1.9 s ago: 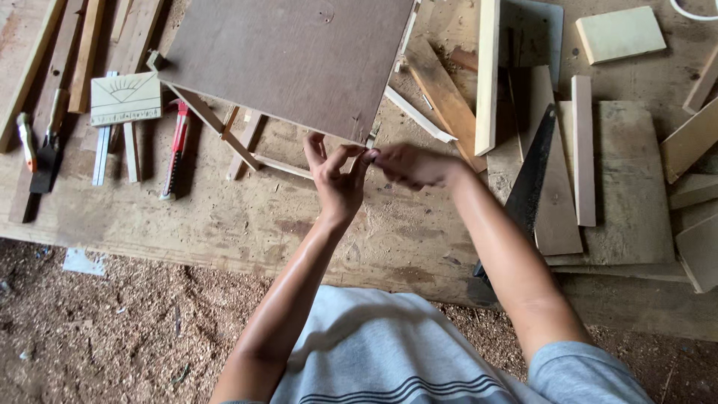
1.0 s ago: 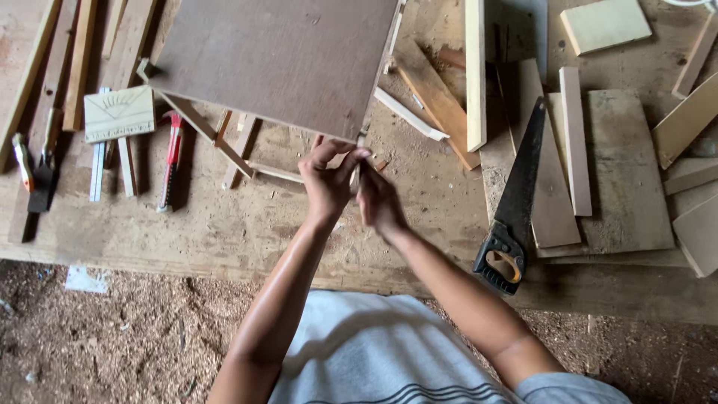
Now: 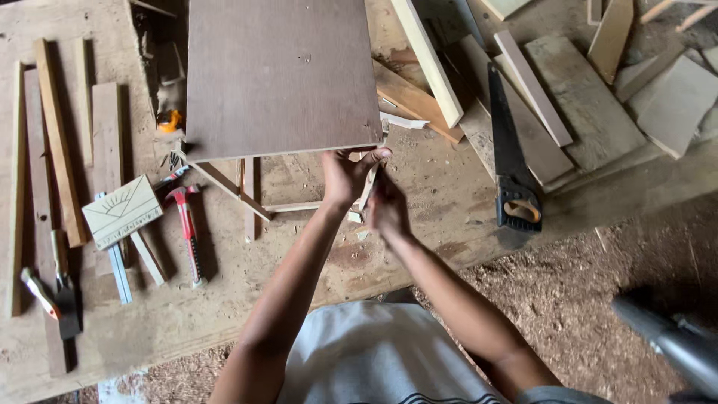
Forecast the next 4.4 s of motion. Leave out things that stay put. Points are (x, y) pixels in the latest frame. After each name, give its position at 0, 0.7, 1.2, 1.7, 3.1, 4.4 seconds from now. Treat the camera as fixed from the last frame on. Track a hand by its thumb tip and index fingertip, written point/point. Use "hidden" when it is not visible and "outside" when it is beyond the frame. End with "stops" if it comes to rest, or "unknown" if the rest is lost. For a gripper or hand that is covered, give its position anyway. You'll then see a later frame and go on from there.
small wooden table with plywood top: (280, 65) (276, 66) (266, 89) (277, 87) (275, 52) (307, 96)
dark sandpaper block: (378, 180) (380, 177) (369, 145) (372, 151) (396, 132) (340, 179)
left hand: (388, 149)/(379, 139) (377, 149)/(370, 146) (380, 151)/(344, 132) (360, 158)/(327, 151) (369, 126)/(335, 119) (195, 215)/(201, 192)
right hand: (374, 176)/(372, 160) (379, 176)/(377, 156) (377, 136)/(362, 147) (365, 151)/(361, 160) (403, 141)/(384, 123) (339, 187)/(341, 153)

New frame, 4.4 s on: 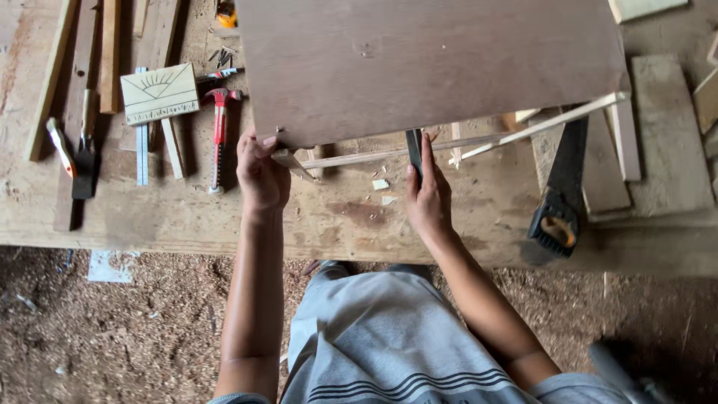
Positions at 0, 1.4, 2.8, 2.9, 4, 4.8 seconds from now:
small wooden table with plywood top: (421, 54) (434, 65) (406, 56) (404, 57) (384, 62) (382, 61)
dark sandpaper block: (415, 155) (536, 162) (512, 190) (457, 164) (475, 157) (461, 160)
left hand: (266, 139)/(278, 117) (498, 137)/(488, 134) (437, 146)/(431, 135) (413, 152)/(408, 141) (387, 179)/(379, 134) (382, 182)/(374, 135)
right hand: (409, 162)/(429, 129) (495, 161)/(521, 160) (486, 187)/(513, 195) (446, 176)/(462, 162) (465, 170)/(478, 145) (440, 181)/(453, 153)

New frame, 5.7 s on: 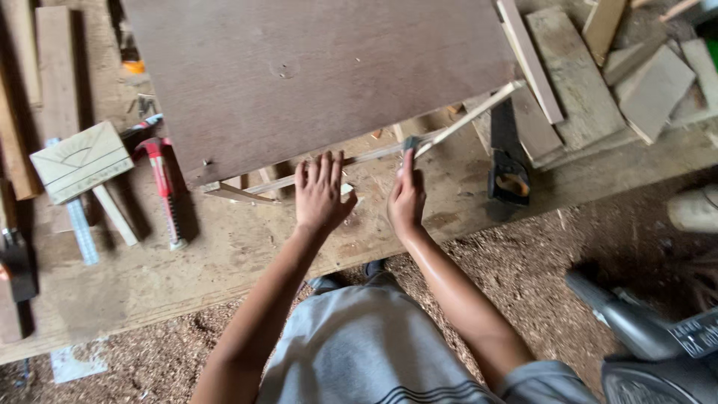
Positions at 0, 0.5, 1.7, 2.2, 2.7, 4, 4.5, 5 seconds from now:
small wooden table with plywood top: (331, 67) (326, 62) (338, 62) (342, 56) (349, 51) (338, 52) (351, 72) (329, 75)
dark sandpaper block: (409, 150) (367, 151) (421, 127) (413, 138) (398, 150) (398, 159) (314, 190) (427, 147)
left hand: (357, 187)/(337, 146) (354, 183)/(334, 144) (351, 186)/(335, 147) (348, 185)/(336, 145) (298, 226)/(286, 211) (237, 209)/(235, 198) (263, 203)/(265, 194) (361, 199)/(342, 176)
right hand: (397, 175)/(406, 151) (385, 173)/(384, 140) (407, 158)/(406, 128) (394, 166)/(398, 134) (386, 171)/(390, 141) (388, 179)/(395, 139) (330, 222)/(320, 183) (419, 183)/(435, 141)

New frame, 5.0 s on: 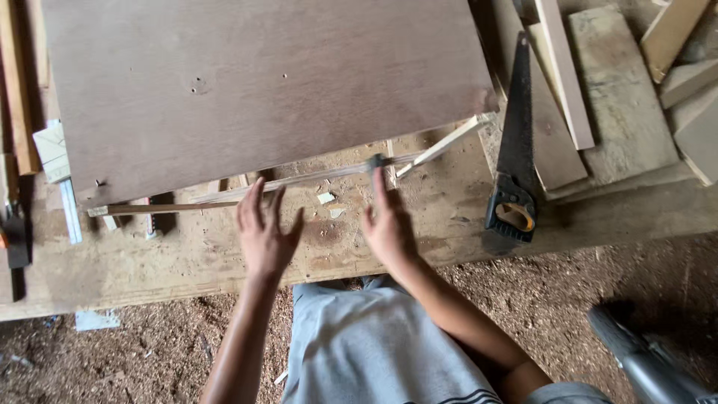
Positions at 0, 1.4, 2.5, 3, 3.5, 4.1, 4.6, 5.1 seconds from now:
small wooden table with plywood top: (269, 76) (265, 81) (274, 79) (275, 72) (269, 64) (265, 61) (270, 66) (271, 66)
dark sandpaper block: (375, 168) (368, 174) (400, 172) (389, 162) (334, 188) (242, 196) (224, 179) (166, 203)
left hand: (300, 215)/(279, 189) (322, 196)/(300, 172) (317, 193)/(294, 170) (313, 191)/(292, 165) (233, 230)/(221, 215) (160, 215)/(146, 204) (155, 206)/(141, 199) (161, 206)/(146, 198)
right hand: (365, 207)/(380, 164) (368, 196)/(366, 179) (388, 189)/(402, 166) (377, 184)/(387, 156) (329, 204)/(338, 171) (247, 226)/(235, 177) (253, 216)/(232, 168) (196, 224)/(176, 180)

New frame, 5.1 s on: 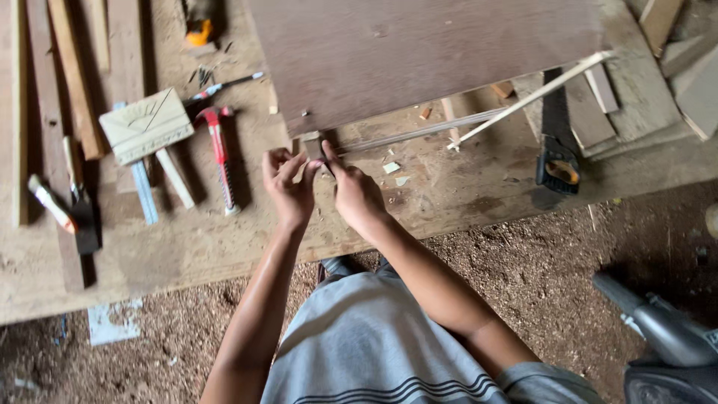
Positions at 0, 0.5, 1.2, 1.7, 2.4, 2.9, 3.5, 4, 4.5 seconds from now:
small wooden table with plywood top: (426, 39) (420, 17) (414, 15) (418, 16) (431, 45) (441, 16) (444, 14) (439, 16) (438, 15)
dark sandpaper block: (325, 159) (363, 148) (319, 158) (330, 164) (335, 172) (347, 166) (341, 168) (341, 169) (347, 165)
left hand: (319, 162)/(306, 155) (315, 164)/(304, 157) (313, 169)/(301, 160) (314, 169)/(306, 160) (328, 170)/(321, 163) (336, 174)/(331, 174) (337, 173)/(331, 169) stops
right hand: (350, 178)/(339, 136) (374, 176)/(364, 128) (327, 176)/(334, 162) (333, 176)/(343, 161) (344, 177)/(363, 168) (350, 172)/(365, 163) (349, 173)/(361, 166) (350, 174)/(362, 166) (352, 168)/(370, 170)

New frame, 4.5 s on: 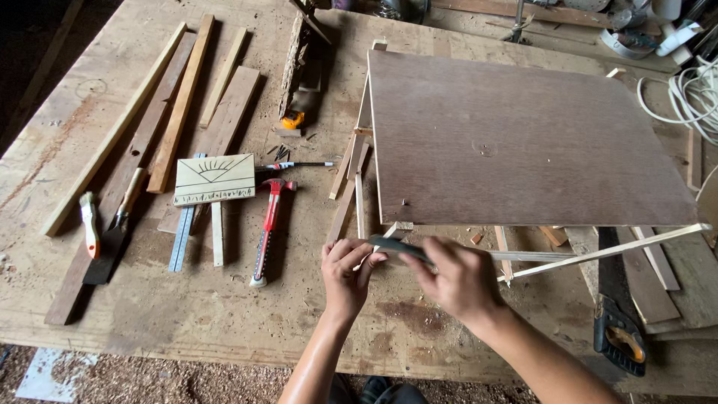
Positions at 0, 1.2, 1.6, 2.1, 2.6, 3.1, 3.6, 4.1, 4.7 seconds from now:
small wooden table with plywood top: (518, 141) (524, 163) (532, 171) (532, 171) (535, 160) (520, 139) (506, 137) (513, 137) (525, 138)
dark sandpaper block: (401, 248) (383, 263) (402, 262) (396, 272) (390, 265) (429, 265) (386, 267) (403, 252) (405, 260)
left hand: (381, 253)/(378, 248) (381, 267)/(376, 259) (383, 272)/(376, 264) (387, 278)/(380, 269) (383, 273)/(379, 268) (372, 247)/(361, 215) (377, 236)/(375, 225) (376, 238)/(377, 227) (378, 243)/(380, 231)
right hand: (406, 252)/(422, 261) (394, 266)/(392, 261) (408, 266)/(422, 274) (408, 271)/(414, 272) (394, 274)/(405, 283) (436, 277)/(430, 277) (385, 265)/(376, 236) (404, 260)/(406, 229) (392, 269)/(401, 235)

